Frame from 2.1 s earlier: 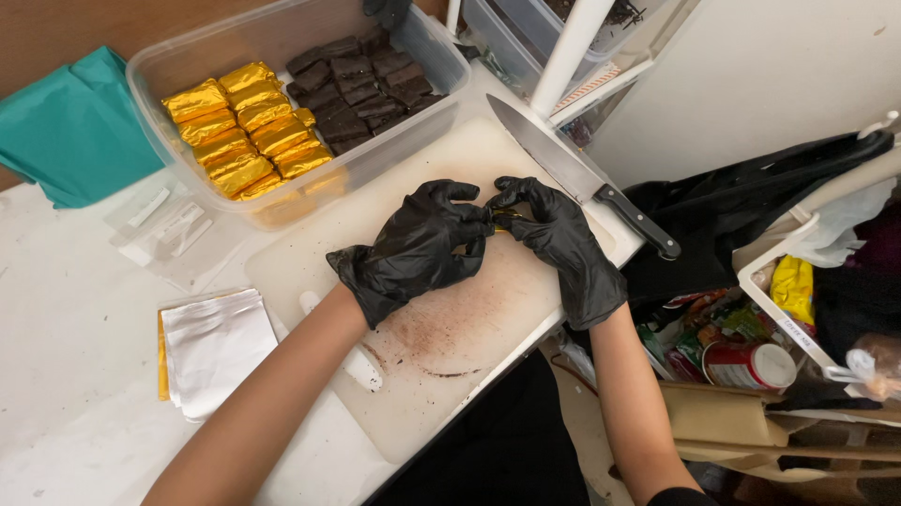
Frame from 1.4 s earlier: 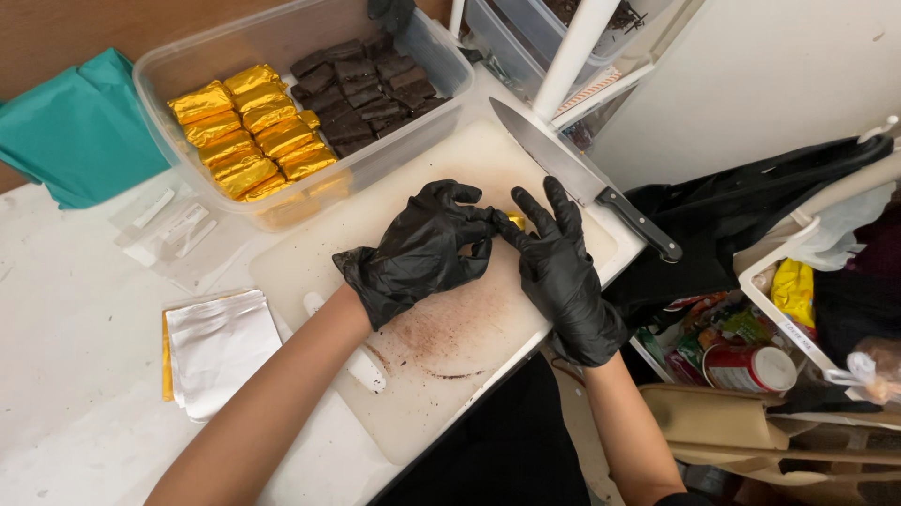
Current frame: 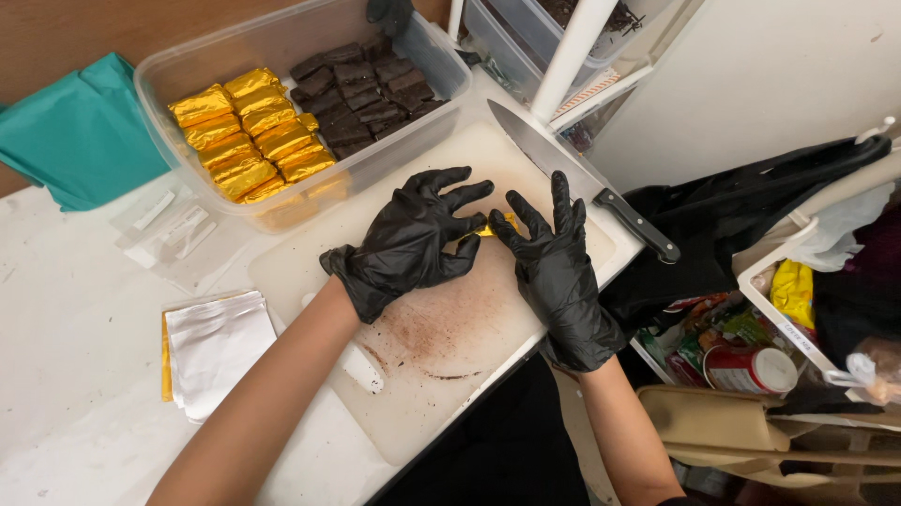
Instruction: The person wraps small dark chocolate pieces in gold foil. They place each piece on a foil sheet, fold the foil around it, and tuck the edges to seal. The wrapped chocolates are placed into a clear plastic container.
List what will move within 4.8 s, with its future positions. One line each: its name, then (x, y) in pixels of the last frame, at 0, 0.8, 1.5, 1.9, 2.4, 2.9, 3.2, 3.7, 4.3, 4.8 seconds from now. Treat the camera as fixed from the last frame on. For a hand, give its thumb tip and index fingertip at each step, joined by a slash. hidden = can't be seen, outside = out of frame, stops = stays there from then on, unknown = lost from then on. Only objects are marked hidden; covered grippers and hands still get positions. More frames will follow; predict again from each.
left hand: (488, 248)/(497, 188) (472, 225)/(485, 208) (481, 242)/(487, 194) (487, 235)/(488, 187) (487, 233)/(488, 188) (468, 225)/(466, 176) (479, 225)/(484, 194) (468, 229)/(489, 189) (480, 251)/(499, 210) (478, 260)/(494, 195)
right hand: (542, 258)/(490, 213) (512, 223)/(521, 177) (510, 225)/(521, 185) (510, 219)/(524, 182) (502, 213)/(516, 180) (498, 215)/(514, 188) (497, 215)/(513, 190) (498, 215)/(514, 196) (500, 220)/(502, 202) (498, 214)/(505, 197)

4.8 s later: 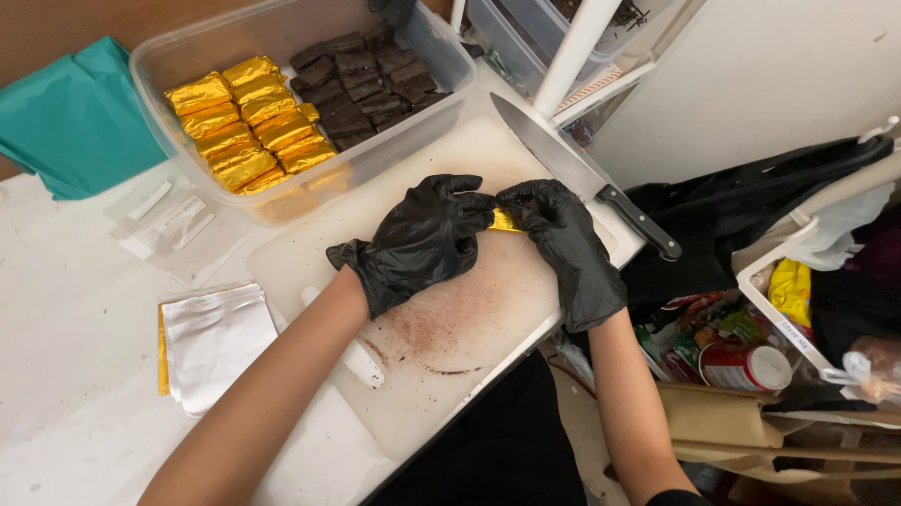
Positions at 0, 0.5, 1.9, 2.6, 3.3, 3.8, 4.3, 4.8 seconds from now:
left hand: (481, 258)/(497, 193) (478, 249)/(503, 208) (470, 237)/(492, 207) (488, 242)/(498, 213) (477, 239)/(492, 221) (478, 238)/(495, 219) (478, 238)/(490, 226) (481, 243)/(489, 224)
right hand: (500, 211)/(507, 194) (497, 229)/(518, 200) (493, 252)/(512, 225) (520, 244)/(542, 226) (500, 246)/(528, 222) (500, 248)/(507, 239) (501, 256)/(527, 223) (495, 257)/(512, 237)

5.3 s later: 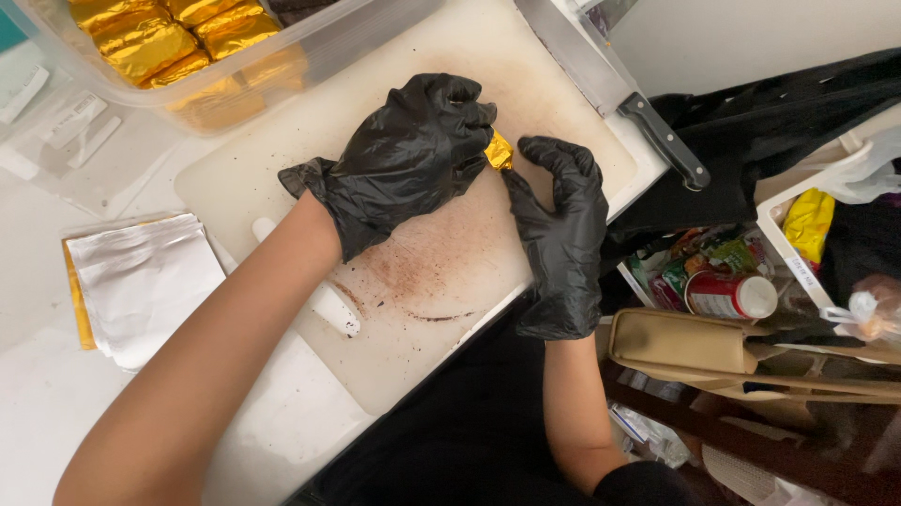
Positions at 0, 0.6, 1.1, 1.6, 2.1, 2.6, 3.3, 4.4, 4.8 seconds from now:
left hand: (472, 158)/(485, 137) (475, 155)/(485, 137) (471, 160)/(483, 140) (472, 149)/(486, 123) (475, 154)/(490, 120) (471, 156)/(487, 131) (477, 154)/(489, 134) (475, 156)/(487, 135) (473, 158)/(496, 124)
right hand: (517, 181)/(533, 157) (503, 182)/(514, 155) (501, 165)/(506, 155) (480, 203)/(519, 138) (497, 148)/(505, 138) (498, 166)/(503, 154) (495, 185)/(518, 153) (484, 202)/(515, 146) (508, 182)/(526, 157)

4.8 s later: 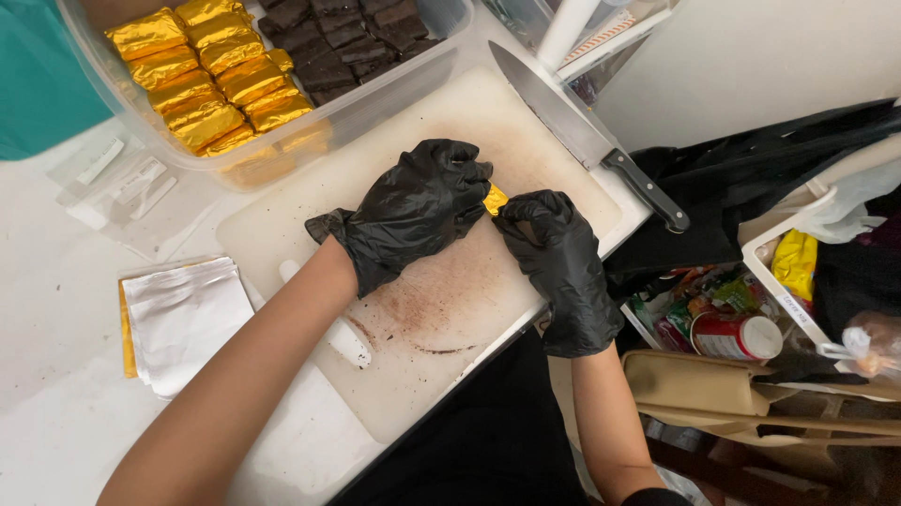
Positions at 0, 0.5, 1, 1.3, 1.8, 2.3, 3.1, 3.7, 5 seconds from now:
chocolate piece in gold foil: (494, 198) (496, 199) (502, 181) (503, 179) (504, 183) (505, 189) (509, 194) (499, 180) (512, 179)
left hand: (473, 204)/(493, 176) (479, 229)/(498, 176) (494, 205)/(494, 155) (499, 177)/(473, 195) (488, 185)/(478, 199) (494, 192)/(487, 198) (494, 204)/(489, 191) (488, 189)/(487, 175) (483, 184)/(506, 164)
right hand: (506, 225)/(522, 203) (490, 234)/(507, 193) (493, 189)/(514, 162) (498, 189)/(519, 146) (503, 187)/(524, 145) (518, 184)/(537, 142) (532, 178)/(547, 139) (514, 171)/(525, 134) (520, 154)/(526, 141)

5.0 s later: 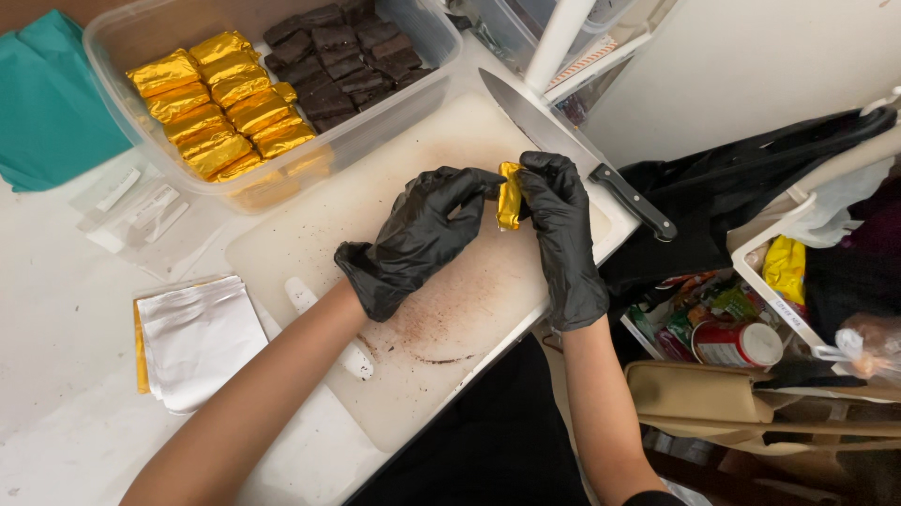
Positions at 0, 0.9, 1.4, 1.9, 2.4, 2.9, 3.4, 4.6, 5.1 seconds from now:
chocolate piece in gold foil: (508, 195) (479, 201) (484, 202) stops
left hand: (481, 201)/(501, 182) (492, 188)/(486, 159) (478, 209)/(470, 168) (454, 200)/(465, 163) (461, 204)/(472, 169) (465, 206)/(477, 176) (465, 208)/(479, 182) (468, 219)/(487, 192) (474, 228)/(494, 196)
right hand: (515, 172)/(520, 161) (471, 202)/(482, 177) (480, 218)/(486, 185) (493, 220)/(505, 203) (505, 229)/(520, 220) (497, 217)/(518, 213) (496, 216)/(509, 204) (463, 240)/(496, 190) (492, 220)/(501, 215)

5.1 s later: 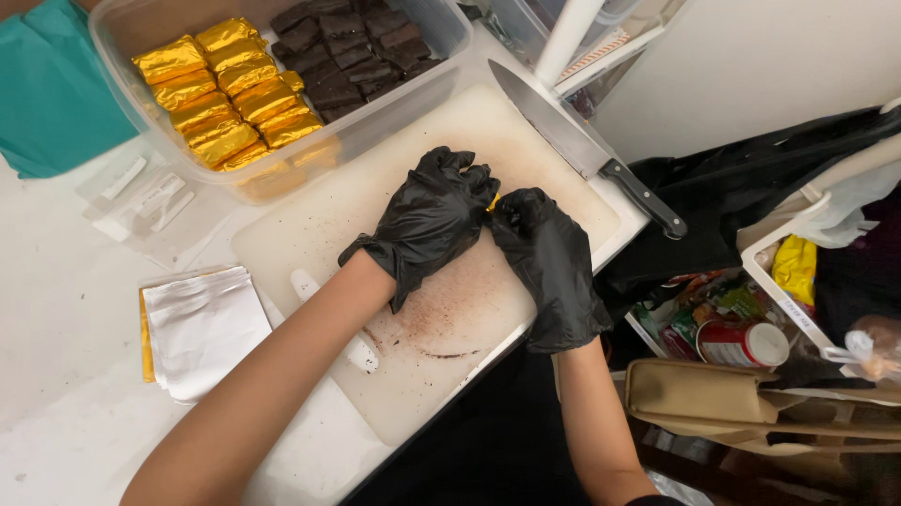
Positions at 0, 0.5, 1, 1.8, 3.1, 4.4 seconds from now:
left hand: (479, 224)/(500, 192) (473, 211)/(491, 185) (470, 209)/(491, 186) (444, 167)/(477, 175) (487, 206)/(473, 213) (497, 223)/(498, 175)

